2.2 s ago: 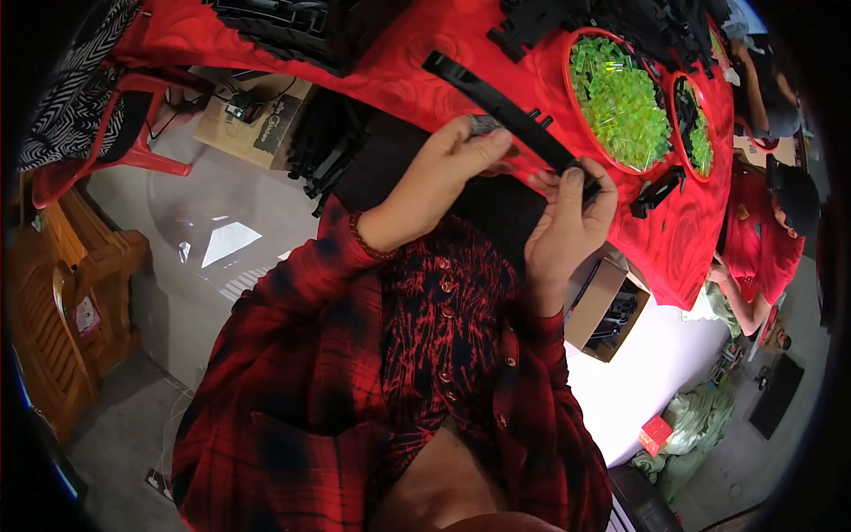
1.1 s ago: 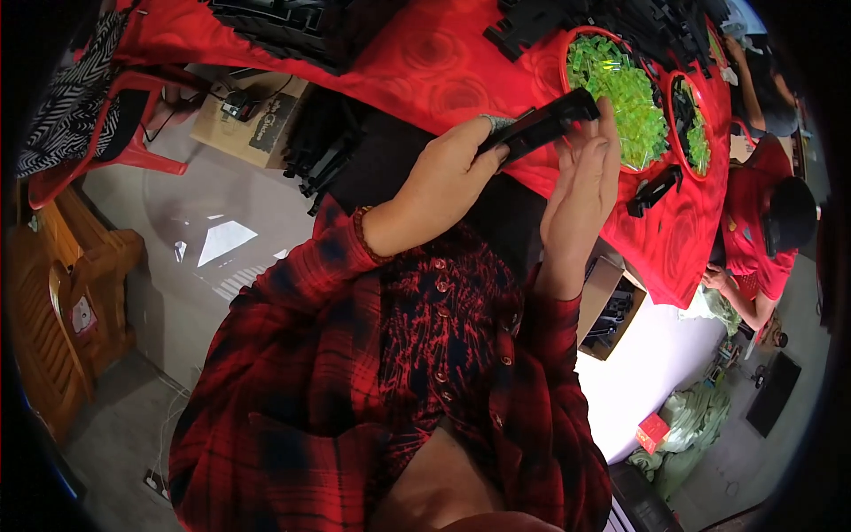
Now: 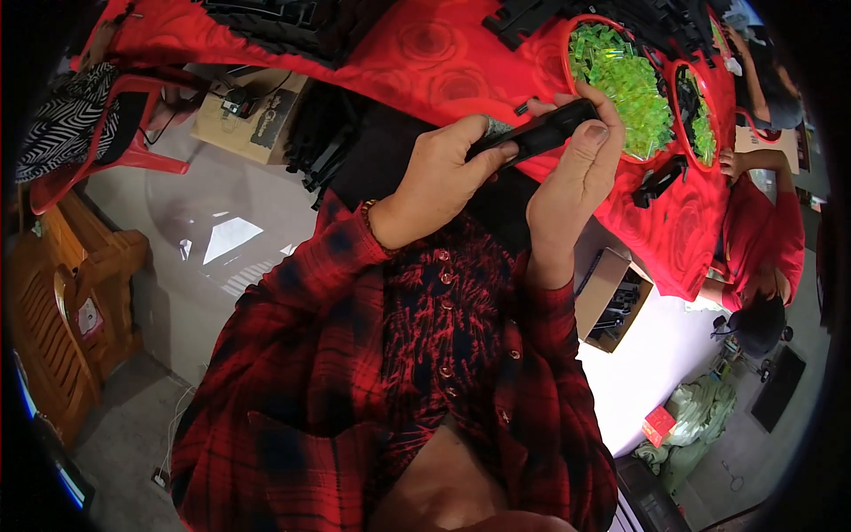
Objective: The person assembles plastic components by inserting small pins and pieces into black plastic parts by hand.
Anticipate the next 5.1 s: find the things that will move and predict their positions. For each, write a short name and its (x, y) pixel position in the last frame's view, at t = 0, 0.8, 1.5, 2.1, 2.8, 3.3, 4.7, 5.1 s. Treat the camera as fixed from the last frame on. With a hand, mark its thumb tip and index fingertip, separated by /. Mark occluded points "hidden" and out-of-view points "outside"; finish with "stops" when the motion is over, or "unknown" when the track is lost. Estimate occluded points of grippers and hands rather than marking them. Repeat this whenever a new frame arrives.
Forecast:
long black plastic part: (521, 141) (529, 156) (482, 74) (513, 119) (529, 154) (541, 182) (495, 135) (496, 136)
left hand: (505, 149)/(503, 148) (510, 124)/(537, 129) (471, 80)/(489, 56) (507, 130)/(510, 133) (524, 159)/(526, 167) (529, 190)/(518, 191) (470, 118)/(503, 121) (470, 116)/(505, 113)
right hand: (603, 123)/(583, 88) (631, 128)/(604, 97) (526, 150)/(543, 133) (578, 130)/(571, 105) (621, 119)/(588, 87) (634, 165)/(597, 124) (487, 149)/(512, 122) (491, 142)/(506, 130)

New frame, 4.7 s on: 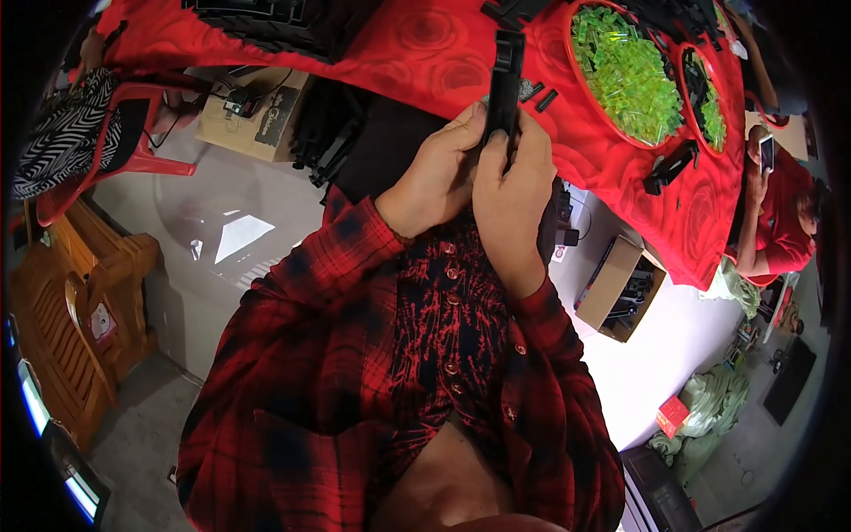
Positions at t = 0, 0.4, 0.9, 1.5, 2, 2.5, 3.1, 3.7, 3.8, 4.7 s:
long black plastic part: (500, 122) (501, 123) (500, 123) (496, 130) (491, 130) (500, 140) (493, 134) (504, 140) (504, 140) (515, 151)
left hand: (473, 106)/(508, 108) (474, 104)/(509, 100) (483, 106)/(516, 97) (483, 118)/(508, 103) (481, 113)/(511, 120) (492, 162)/(509, 132) (494, 148)/(496, 135) (505, 153)/(495, 143) (505, 155)/(497, 144) (511, 157)/(511, 162)
right hand: (493, 136)/(518, 109) (496, 129)/(511, 117) (502, 123)/(501, 125) (499, 137)/(494, 127) (515, 145)/(550, 116) (520, 148)/(523, 130) (505, 148)/(511, 132) (513, 147)/(522, 142) (515, 147)/(524, 144) (548, 131)/(585, 111)

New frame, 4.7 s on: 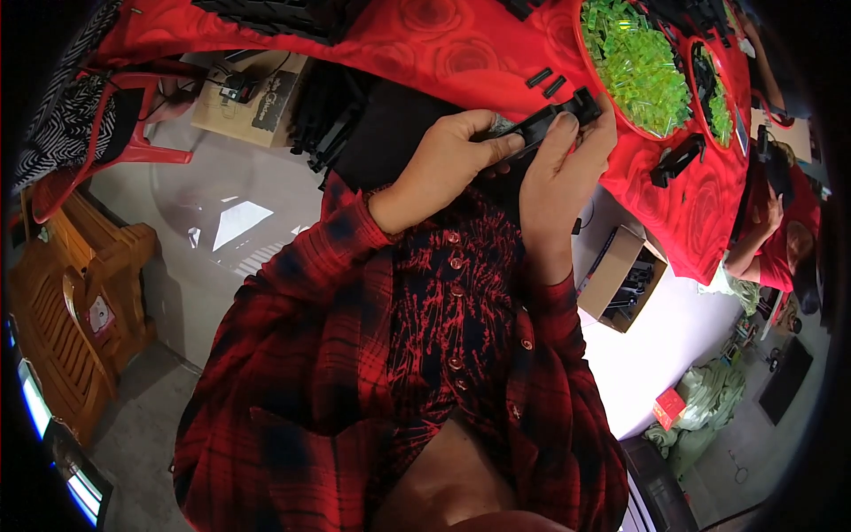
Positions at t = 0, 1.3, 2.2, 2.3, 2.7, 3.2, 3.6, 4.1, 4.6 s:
long black plastic part: (521, 137) (539, 139) (558, 80) (554, 77) (543, 86) (541, 86) (547, 88) (551, 97) (541, 79)
left hand: (517, 143)/(517, 147) (530, 138)/(530, 140) (551, 99)/(552, 88) (553, 87)/(546, 82) (548, 99)/(541, 91) (553, 125)/(550, 67) (560, 140)/(558, 72) (548, 144)/(556, 89) (535, 92)/(540, 94)
right hand: (557, 117)/(595, 99) (574, 129)/(611, 114) (573, 79)/(608, 61) (548, 84)/(561, 67) (542, 91)/(545, 80) (545, 91)/(547, 83) (551, 96)/(555, 81) (555, 94)/(550, 89) (562, 81)/(543, 75)

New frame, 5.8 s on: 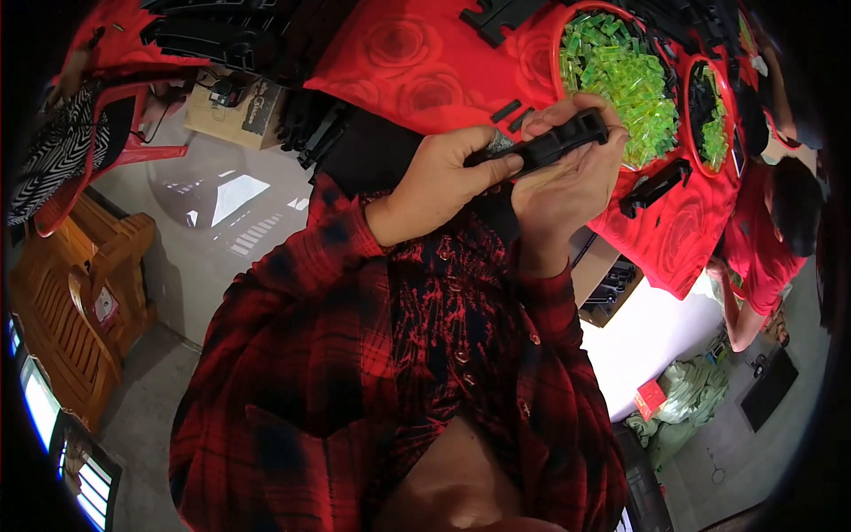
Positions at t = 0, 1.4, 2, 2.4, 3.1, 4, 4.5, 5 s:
long black plastic part: (527, 157) (472, 124) (473, 125) (470, 119) (475, 119) (495, 142) (504, 156) (499, 178)
left hand: (514, 165)/(507, 167) (471, 138)/(460, 127) (470, 141)/(479, 127) (466, 130)/(458, 123) (471, 129)/(454, 123) (491, 149)/(478, 155) (499, 165)/(490, 174) (501, 196)/(488, 200)
right hand: (626, 140)/(584, 97) (484, 129)/(490, 120) (485, 127)/(495, 118) (479, 127)/(489, 120) (486, 127)/(494, 118) (556, 107)/(555, 87) (556, 123)/(561, 103) (517, 143)/(557, 125)

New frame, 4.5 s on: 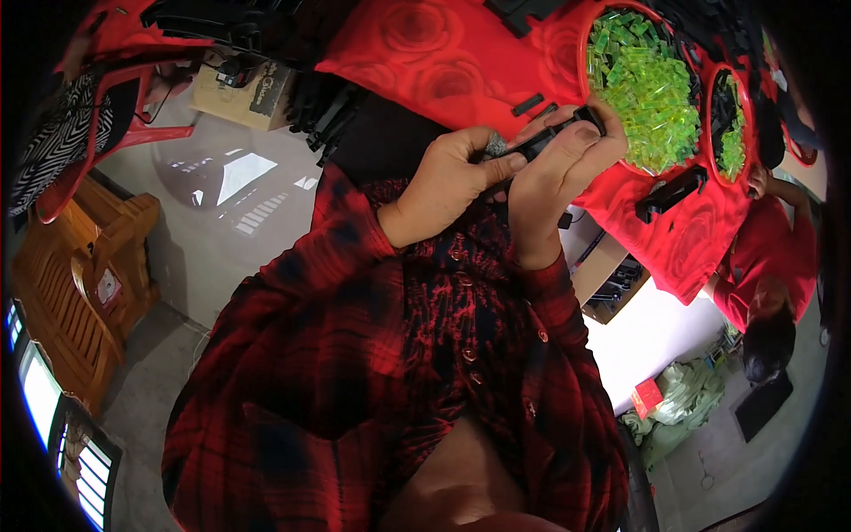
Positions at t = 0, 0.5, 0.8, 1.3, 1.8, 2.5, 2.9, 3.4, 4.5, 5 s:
long black plastic part: (524, 153) (518, 176) (527, 162) (509, 159) (506, 159) (504, 152) (506, 160) (504, 160) (486, 148) (496, 120)
left hand: (518, 161)/(508, 170) (519, 194)/(504, 197) (525, 179)/(516, 180) (496, 178)/(522, 163) (487, 179)/(525, 157) (493, 162)/(517, 153) (473, 166)/(525, 149) (483, 164)/(522, 144) (488, 167)/(496, 107) (483, 140)/(492, 82)
right hand: (581, 123)/(586, 102) (541, 142)/(583, 126) (572, 110)/(583, 92) (563, 88)/(558, 65) (561, 89)/(564, 62) (544, 97)/(559, 63) (558, 92)/(557, 69) (553, 91)/(554, 66) (499, 123)/(514, 87) (542, 125)/(561, 103)

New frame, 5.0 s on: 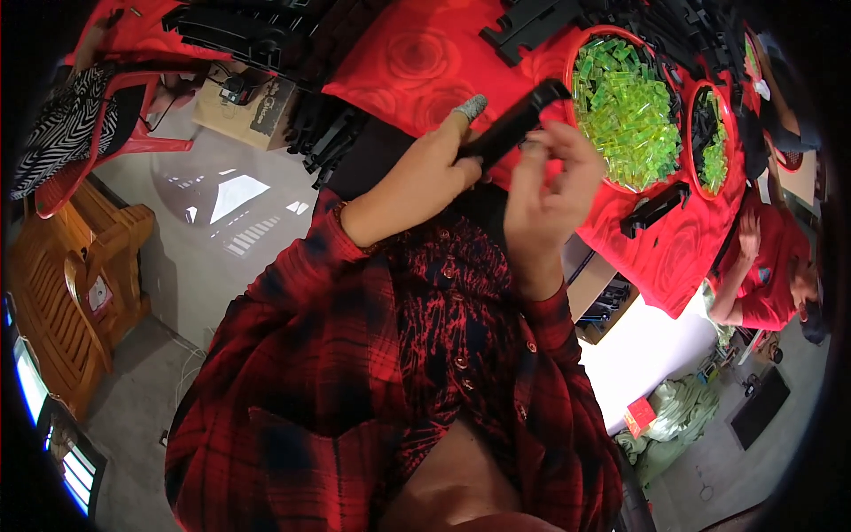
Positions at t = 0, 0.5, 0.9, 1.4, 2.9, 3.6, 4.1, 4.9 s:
long black plastic part: (489, 144) (502, 149) (510, 149) (506, 151) (500, 170) (494, 170) (490, 176) (487, 160)
left hand: (477, 162)/(486, 108) (493, 159)/(495, 159) (500, 159)/(505, 166) (498, 159)/(493, 162) (490, 182)/(497, 182) (486, 176)/(490, 173) (486, 179)/(492, 182) (484, 163)/(483, 170)
right hand: (532, 147)/(549, 127) (569, 115)/(553, 85) (575, 110)/(544, 82) (566, 118)/(534, 89) (544, 136)/(515, 115) (549, 128)/(519, 107) (537, 132)/(509, 116) (520, 135)/(513, 108)

